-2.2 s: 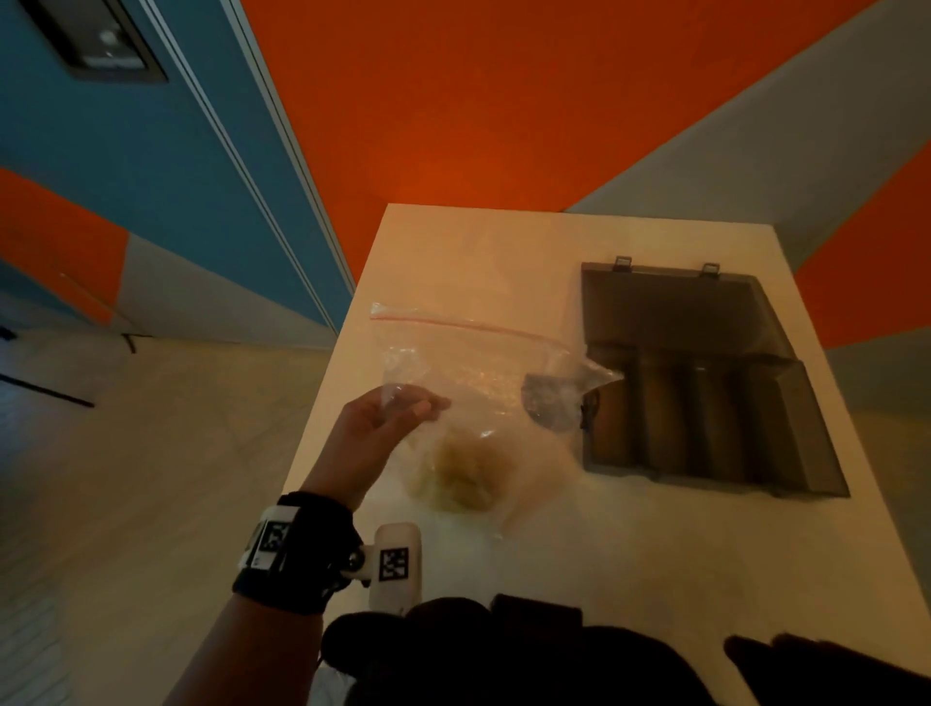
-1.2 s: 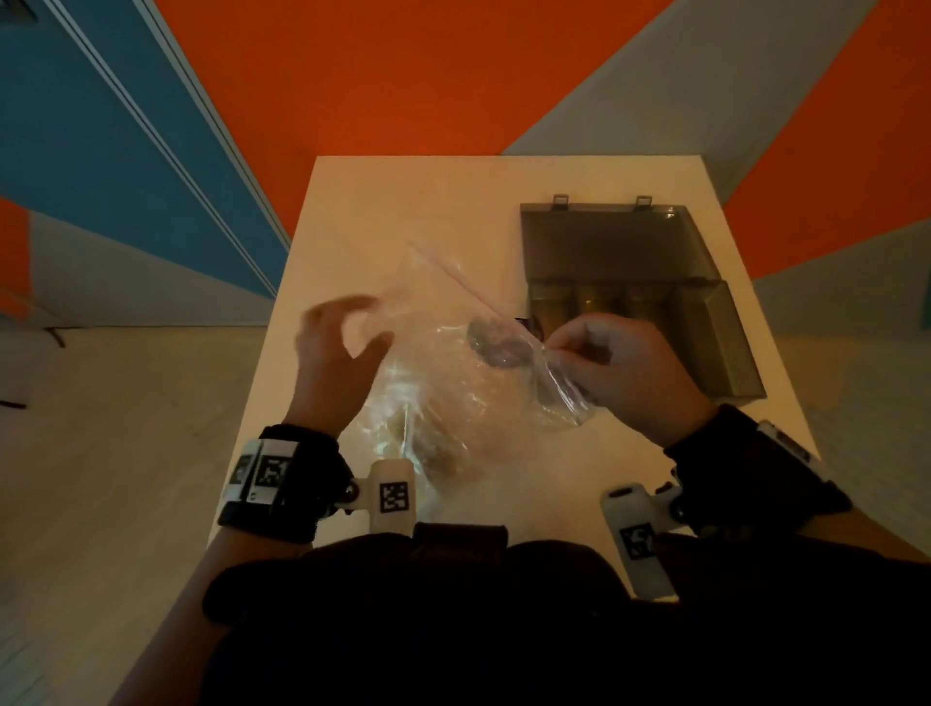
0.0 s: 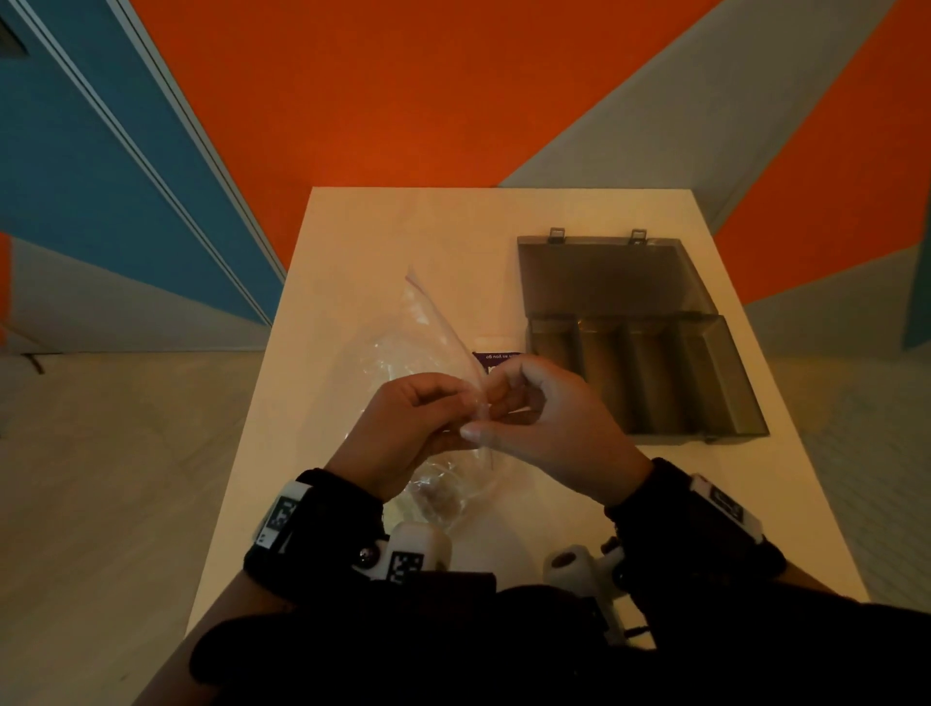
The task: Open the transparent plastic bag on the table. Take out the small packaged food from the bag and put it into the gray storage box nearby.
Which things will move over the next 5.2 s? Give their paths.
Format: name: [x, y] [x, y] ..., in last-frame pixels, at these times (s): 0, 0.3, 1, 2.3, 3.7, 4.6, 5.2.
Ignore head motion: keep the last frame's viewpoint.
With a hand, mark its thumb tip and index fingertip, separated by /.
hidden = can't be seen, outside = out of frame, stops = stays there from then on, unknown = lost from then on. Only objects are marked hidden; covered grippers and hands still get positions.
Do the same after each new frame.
transparent zip plastic bag: [429, 386] [421, 398] [427, 412] [452, 394] [443, 367] [445, 400] [445, 404]
left hand: [475, 400]/[483, 404] [484, 400]/[491, 407] [470, 356]/[461, 378] [436, 333]/[407, 356] [346, 291]/[349, 311] [379, 361]/[348, 407] [378, 389]/[386, 361]
right hand: [464, 425]/[480, 395] [488, 405]/[493, 404] [487, 378]/[488, 386] [476, 367]/[491, 367] [525, 321]/[534, 284] [519, 350]/[508, 359] [497, 372]/[504, 365]

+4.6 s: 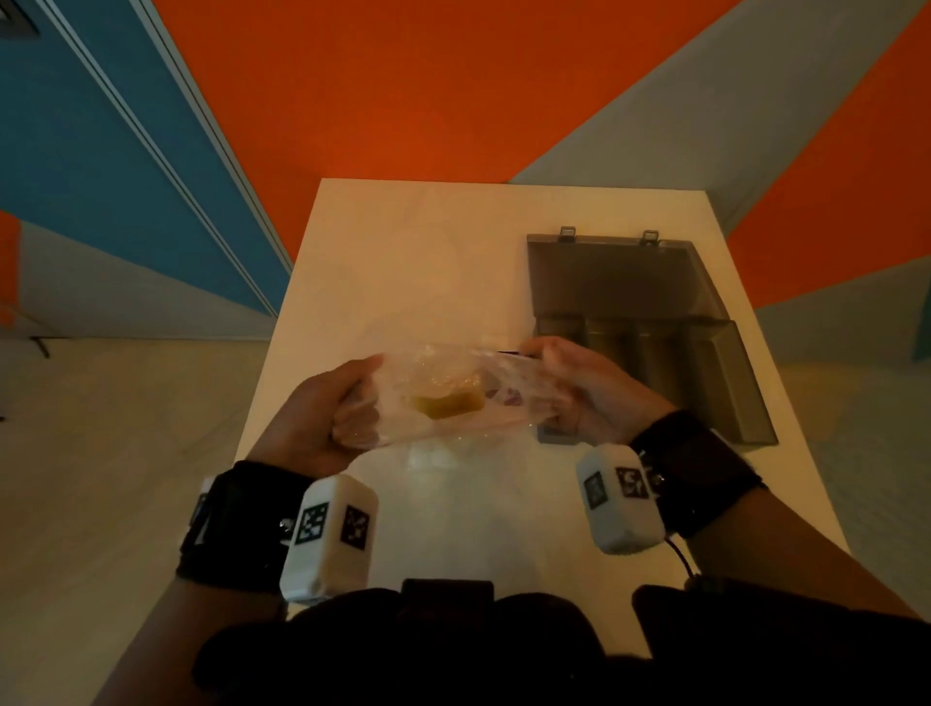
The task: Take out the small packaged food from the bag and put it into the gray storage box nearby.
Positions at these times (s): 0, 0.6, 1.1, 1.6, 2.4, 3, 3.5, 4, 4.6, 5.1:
transparent zip plastic bag: [451, 400] [452, 404] [450, 412] [473, 393] [462, 432] [441, 431] [449, 446] [445, 428] [432, 428] [421, 436]
bunch of small yellow food packets: hidden hidden hidden hidden hidden hidden hidden [446, 443] [453, 383] [645, 320]
left hand: [385, 358]/[353, 404] [384, 387]/[392, 359] [405, 349]/[424, 379] [401, 384]/[419, 397] [405, 389]/[414, 424] [386, 386]/[405, 407] [428, 400]/[433, 425] [398, 388]/[408, 418] [377, 385]/[388, 413] [360, 389]/[372, 421]
right hand: [528, 352]/[516, 360] [505, 373]/[512, 366] [473, 389]/[503, 374] [531, 375]/[511, 356] [479, 405]/[488, 417] [466, 410]/[450, 413] [446, 444]/[441, 429] [455, 432]/[437, 430] [476, 367]/[448, 359] [666, 312]/[651, 316]

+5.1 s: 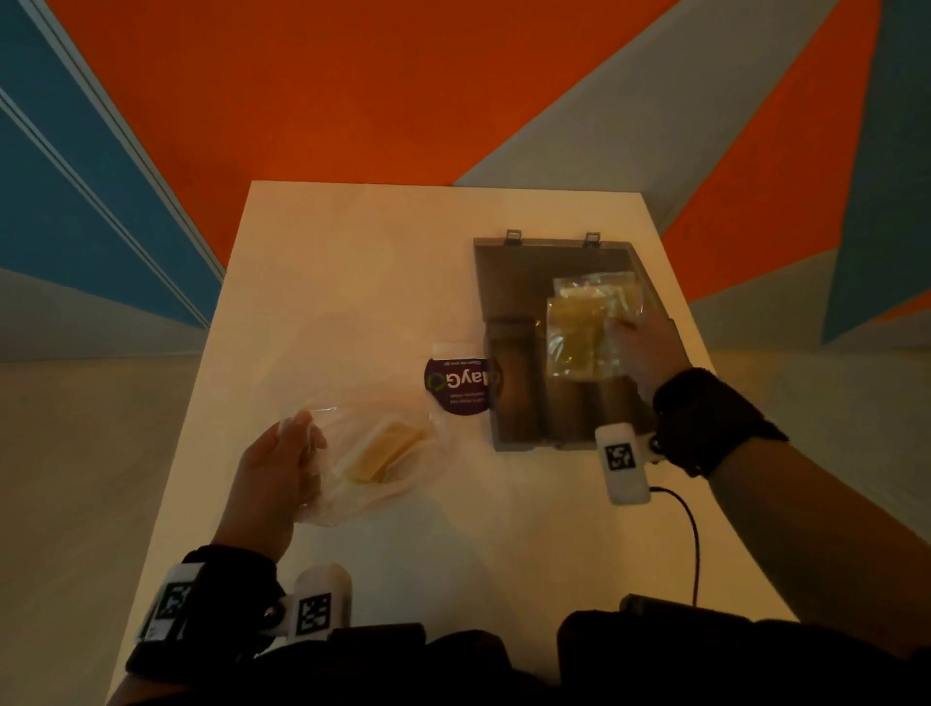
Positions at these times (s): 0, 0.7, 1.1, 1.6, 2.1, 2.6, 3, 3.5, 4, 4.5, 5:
bunch of small yellow food packets: [591, 326] [573, 367] [576, 365] [578, 365] [573, 365] [567, 367] [574, 368] [573, 367] [576, 384] [567, 380] [567, 352]
right hand: [610, 317]/[596, 322] [557, 345]/[587, 321] [600, 387]/[608, 379] [618, 343]/[613, 325] [612, 333]/[608, 324] [589, 333]/[585, 338] [599, 341]/[597, 350] [613, 344]/[617, 336] [601, 347]/[597, 335] [548, 392]/[570, 378] [594, 353]/[605, 333]

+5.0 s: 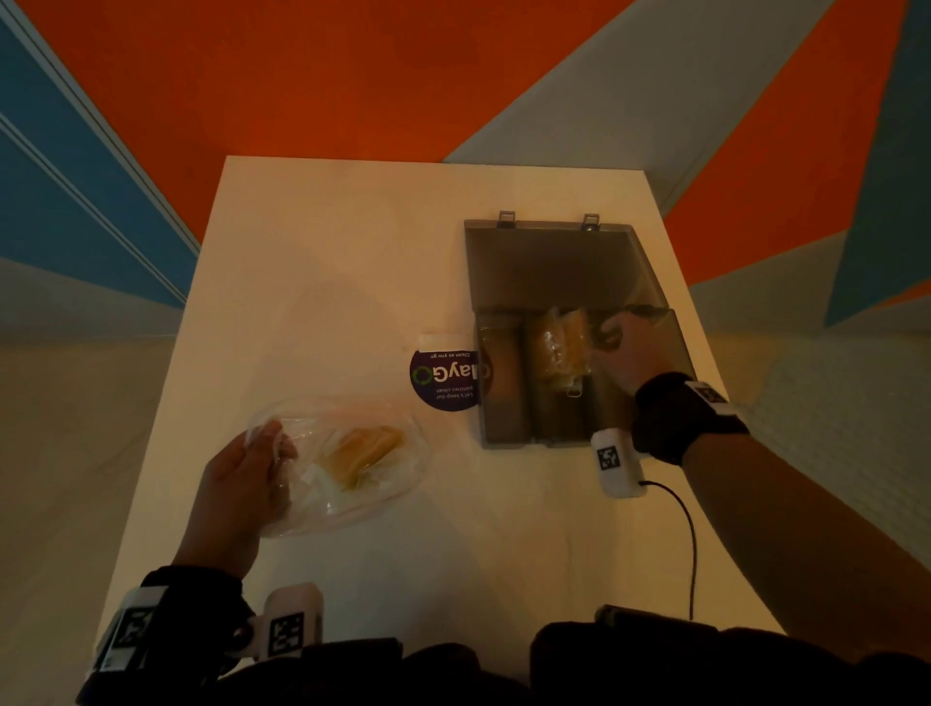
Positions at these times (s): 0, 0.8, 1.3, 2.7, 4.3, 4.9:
transparent zip plastic bag: [342, 466] [343, 465] [344, 466] [342, 463] [388, 469] [344, 468]
bunch of small yellow food packets: [560, 346] [559, 344] [562, 349] [562, 349] [555, 374] [555, 374]
bunch of small yellow food packets: [362, 456] [362, 456] [362, 456] [362, 456] [384, 499] [523, 347]
left hand: [272, 424]/[287, 455] [276, 422]/[291, 456] [274, 419]/[290, 453] [274, 422]/[289, 452] [345, 418]/[349, 462] [265, 420]/[277, 458]
right hand: [588, 348]/[600, 327] [573, 389]/[553, 378] [587, 334]/[586, 336] [583, 350]/[576, 343] [384, 475]/[362, 468] [507, 340]/[499, 307]

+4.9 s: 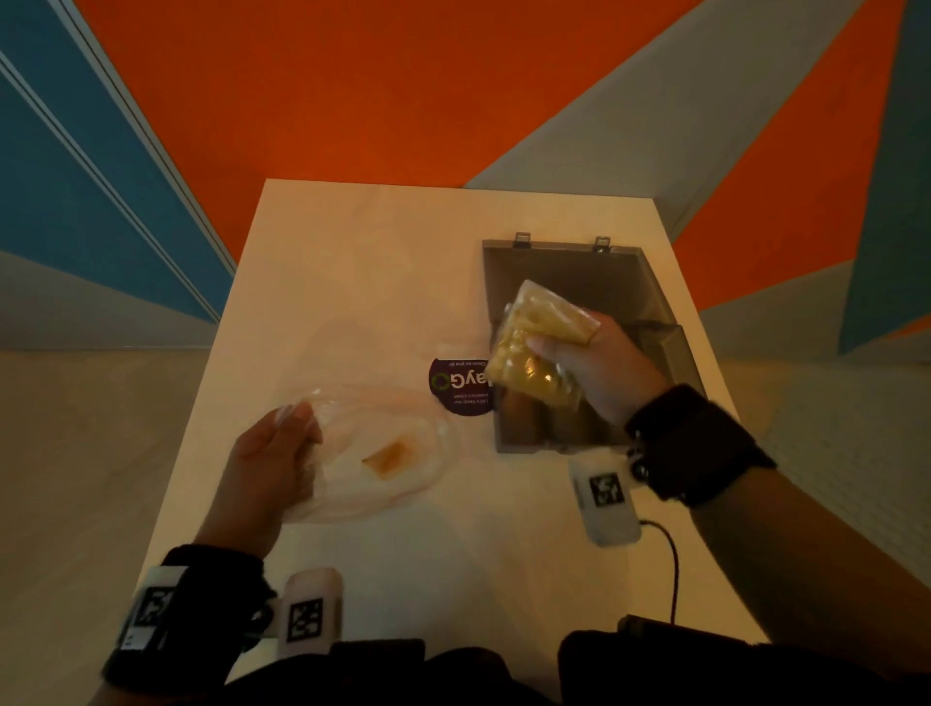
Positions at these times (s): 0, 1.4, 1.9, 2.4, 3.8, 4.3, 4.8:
transparent zip plastic bag: [371, 454] [359, 455] [357, 452] [368, 448] [341, 465] [357, 461] [351, 468]
bunch of small yellow food packets: [540, 345] [525, 353] [522, 355] [521, 364] [521, 364] [520, 352] [525, 347]
single small yellow food packet: [390, 459] [390, 459] [390, 459] [390, 459] [518, 342] hidden hidden
left hand: [302, 407]/[312, 440] [291, 410]/[302, 445] [289, 408]/[302, 441] [298, 403]/[310, 437] [279, 421]/[292, 453] [301, 415]/[309, 447] [299, 423]/[308, 455]
right hand: [526, 337]/[518, 310] [546, 353]/[549, 333] [571, 286]/[558, 279] [497, 317]/[476, 320] [513, 309]/[512, 291] [517, 380]/[506, 374] [521, 385]/[512, 357]

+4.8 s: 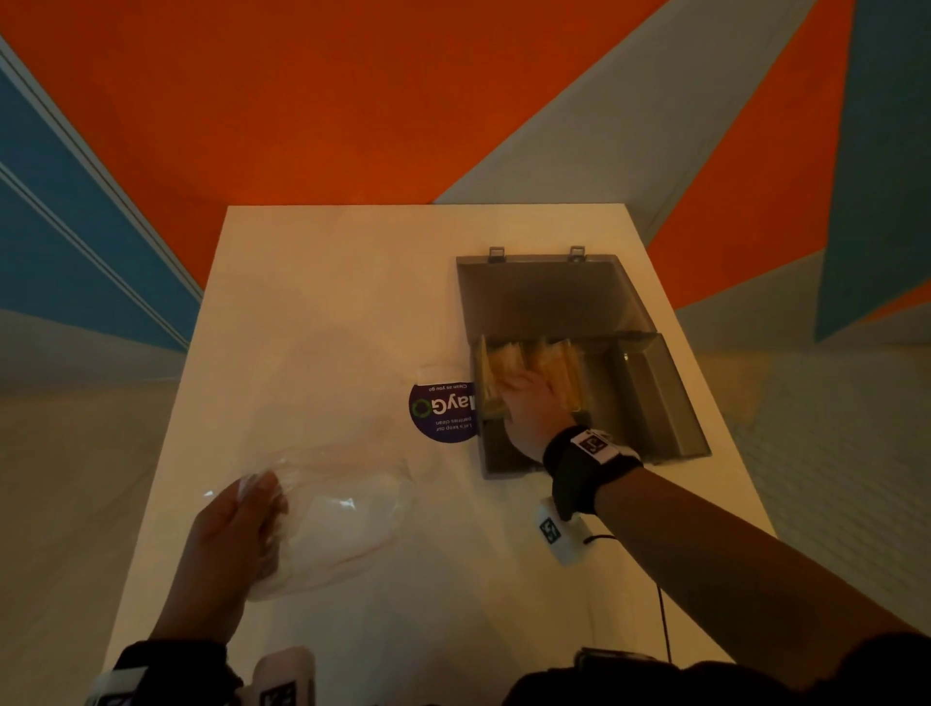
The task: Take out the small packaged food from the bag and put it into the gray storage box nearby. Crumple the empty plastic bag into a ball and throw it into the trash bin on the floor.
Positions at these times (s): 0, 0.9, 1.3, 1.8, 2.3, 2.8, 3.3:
transparent zip plastic bag: [327, 520] [300, 526] [383, 527] [459, 552] [492, 653] [474, 534] [428, 571]
left hand: [268, 476]/[279, 511] [242, 480]/[255, 512] [296, 479]/[300, 520] [380, 493]/[388, 454] [447, 575]/[473, 571] [435, 503]/[424, 489] [414, 508]/[445, 528]
right hand: [503, 408]/[492, 379] [585, 367]/[549, 349] [513, 569]/[475, 429] [568, 519]/[561, 527] [522, 575]/[562, 599] [518, 505]/[520, 533] [464, 635]/[442, 549]

